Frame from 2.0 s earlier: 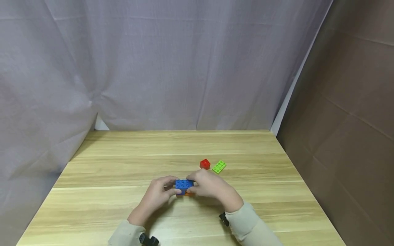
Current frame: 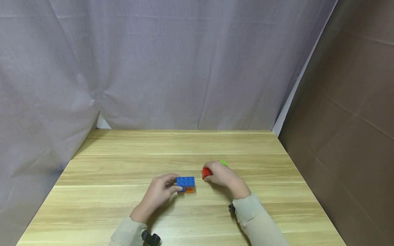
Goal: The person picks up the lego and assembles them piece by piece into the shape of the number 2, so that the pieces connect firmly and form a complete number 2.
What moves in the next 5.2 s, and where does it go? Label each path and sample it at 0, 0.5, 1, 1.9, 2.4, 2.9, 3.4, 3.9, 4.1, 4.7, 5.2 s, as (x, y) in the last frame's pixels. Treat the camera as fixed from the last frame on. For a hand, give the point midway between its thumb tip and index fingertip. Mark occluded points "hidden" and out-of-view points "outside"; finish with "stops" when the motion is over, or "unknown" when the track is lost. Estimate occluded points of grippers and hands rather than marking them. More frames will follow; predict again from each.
red square lego brick: (206, 173) (202, 172) (200, 171) (198, 171) (196, 171) (193, 176) stops
right hand: (211, 176) (206, 173) (204, 173) (202, 172) (200, 174) (197, 178) (195, 180) stops

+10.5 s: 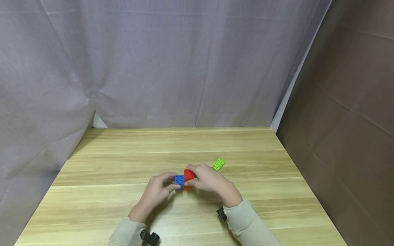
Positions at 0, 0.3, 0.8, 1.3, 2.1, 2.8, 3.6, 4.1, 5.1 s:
lime green flat lego plate: (219, 164) (219, 164) (219, 164) (219, 164) (217, 166) (215, 167) (213, 166) (215, 168) (209, 162)
right hand: (192, 179) (192, 179) (192, 179) (192, 175) (208, 168) (222, 166) (218, 167) (220, 168) (215, 163)

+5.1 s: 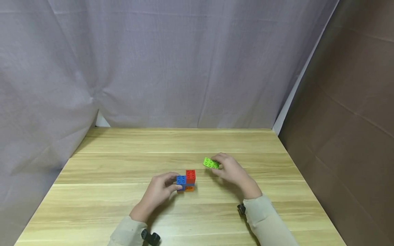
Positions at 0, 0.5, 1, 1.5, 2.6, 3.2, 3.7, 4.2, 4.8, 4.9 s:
lime green flat lego plate: (211, 163) (204, 163) (198, 165) (195, 167) (190, 171) (190, 172) (190, 171) (186, 173) stops
right hand: (217, 164) (210, 164) (203, 167) (200, 169) (196, 174) (196, 174) (196, 172) (192, 173) stops

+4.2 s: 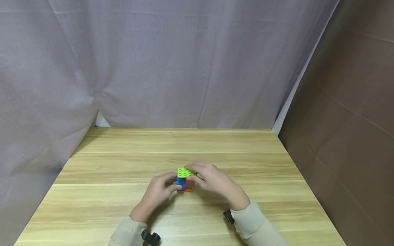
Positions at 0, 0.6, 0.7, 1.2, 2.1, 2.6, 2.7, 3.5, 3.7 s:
red square lego brick: (190, 181) (189, 181) (189, 181) (189, 182) (188, 182) (188, 179) (188, 179) (189, 175) (189, 171)
lime green flat lego plate: (186, 173) (185, 173) (185, 173) (185, 173) (185, 173) (186, 173) (186, 173) (184, 166) (184, 163)

